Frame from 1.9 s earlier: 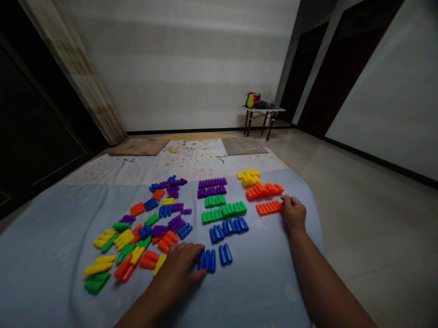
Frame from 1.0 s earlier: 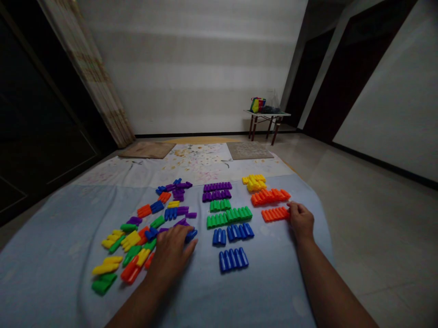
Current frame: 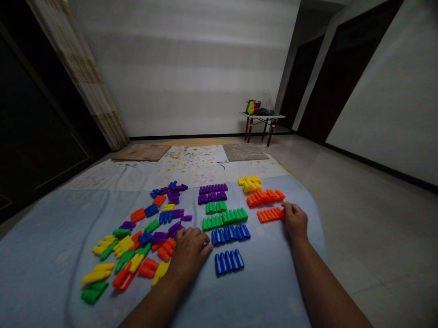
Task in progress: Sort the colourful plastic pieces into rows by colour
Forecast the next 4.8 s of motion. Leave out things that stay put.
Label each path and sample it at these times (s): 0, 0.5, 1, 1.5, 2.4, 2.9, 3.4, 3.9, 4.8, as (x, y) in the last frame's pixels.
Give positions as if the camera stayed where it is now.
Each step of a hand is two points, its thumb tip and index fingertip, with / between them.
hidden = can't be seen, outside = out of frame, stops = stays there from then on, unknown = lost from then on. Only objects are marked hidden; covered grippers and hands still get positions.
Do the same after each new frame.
blue two-prong plastic piece: (189, 236) (189, 237) (202, 254) (206, 264) (216, 263) stops
yellow three-prong plastic piece: (160, 272) (160, 272) (160, 272) (160, 272) (163, 271) (165, 271) (175, 244) (181, 260) (201, 219)
left hand: (211, 244)/(209, 244) (187, 241)/(188, 237) (203, 259)/(203, 247) (206, 274)/(210, 256) (192, 253)/(191, 241) (168, 279)/(177, 257) (181, 248)/(183, 235) (189, 268)/(185, 264) unknown

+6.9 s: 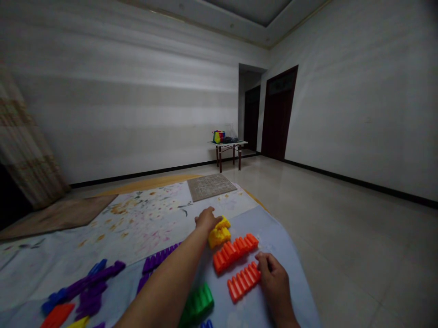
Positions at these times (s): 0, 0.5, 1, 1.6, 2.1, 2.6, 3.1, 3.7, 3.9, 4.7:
left hand: (221, 216)/(214, 211) (121, 275)/(125, 272) outside outside unknown
right hand: (260, 255)/(255, 260) (260, 259)/(257, 260) (261, 263)/(260, 261) (263, 266)/(261, 261) (262, 266)/(261, 262) (262, 266)/(261, 263) (259, 265)/(257, 263) (260, 263)/(257, 262) stops

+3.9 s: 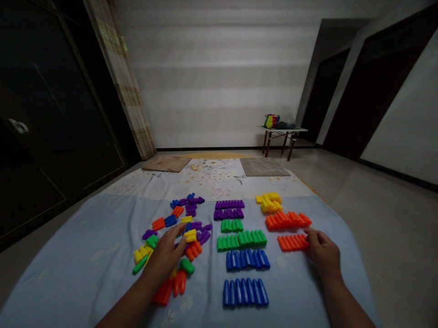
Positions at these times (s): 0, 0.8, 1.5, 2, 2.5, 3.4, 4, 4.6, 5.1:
yellow two-prong plastic piece: (190, 236) (195, 229) (253, 208) (254, 212) (280, 197) hidden hidden hidden hidden
left hand: (186, 239)/(188, 226) (199, 229)/(197, 224) (251, 214)/(252, 203) (255, 216)/(253, 210) (280, 202)/(279, 191) (225, 195)/(224, 194) (191, 228)/(193, 221) (197, 221)/(195, 215) (191, 228)/(198, 217)

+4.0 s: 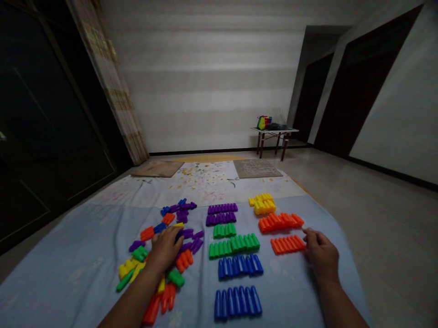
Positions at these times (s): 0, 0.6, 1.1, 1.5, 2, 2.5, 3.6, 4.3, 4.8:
purple plastic piece: (186, 233) (185, 227) (185, 228) (197, 215) (231, 202) hidden hidden hidden hidden
purple two-prong plastic piece: (196, 245) (196, 245) (196, 245) (196, 245) hidden hidden (189, 238) (195, 245) (196, 237)
left hand: (182, 236)/(184, 229) (188, 228)/(186, 222) (182, 236)/(190, 224) (197, 220)/(198, 212) (231, 207)/(231, 199) (224, 200)/(221, 194) (190, 243)/(189, 237) (193, 240)/(194, 236) (197, 242)/(194, 235)

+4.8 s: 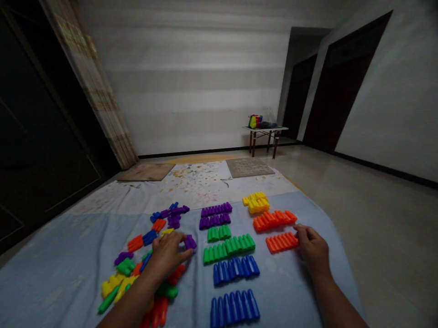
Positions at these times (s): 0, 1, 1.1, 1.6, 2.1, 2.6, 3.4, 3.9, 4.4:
purple two-prong plastic piece: (190, 242) (219, 206) (220, 205) hidden hidden hidden hidden hidden hidden
small purple plastic piece: hidden hidden hidden hidden hidden (186, 238) (194, 215) (211, 205) hidden
left hand: (190, 248)/(187, 241) (225, 207)/(219, 200) (226, 207)/(220, 200) (211, 200)/(208, 197) (189, 238)/(188, 233) (192, 238)/(188, 238) (196, 223)/(198, 216) (213, 212)/(215, 199) (213, 208)/(211, 198)

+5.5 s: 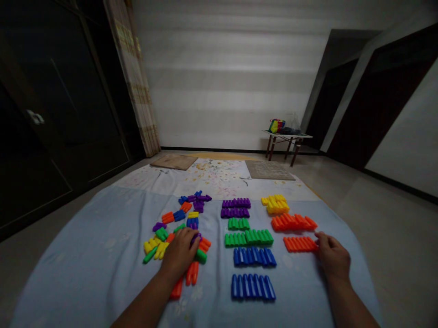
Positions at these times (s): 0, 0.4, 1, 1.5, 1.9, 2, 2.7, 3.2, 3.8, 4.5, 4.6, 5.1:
long purple plastic piece: (196, 239) (197, 237) (197, 226) hidden hidden hidden hidden (199, 220) stops
orange three-prong plastic piece: (204, 244) (204, 244) (204, 244) (204, 244) (204, 244) (204, 244) (204, 244) (204, 244) (204, 230) (303, 233) (309, 234) (308, 238)
left hand: (200, 238)/(201, 235) (200, 248)/(202, 234) (209, 240)/(210, 227) (198, 231)/(204, 232) (206, 218)/(204, 221) (204, 221)/(206, 220) (206, 231)/(207, 224) (198, 217)/(197, 212) (190, 226)/(192, 224) stops
right hand: (321, 235)/(316, 235) (319, 233)/(316, 235) (318, 233)/(315, 235) (319, 229)/(313, 232) (325, 230)/(318, 233) (326, 231)/(319, 233) (342, 234)/(332, 235) (309, 220)/(304, 223) (207, 237)/(205, 228) (306, 242)/(297, 225) (313, 243)/(302, 226) (314, 240)/(306, 226)

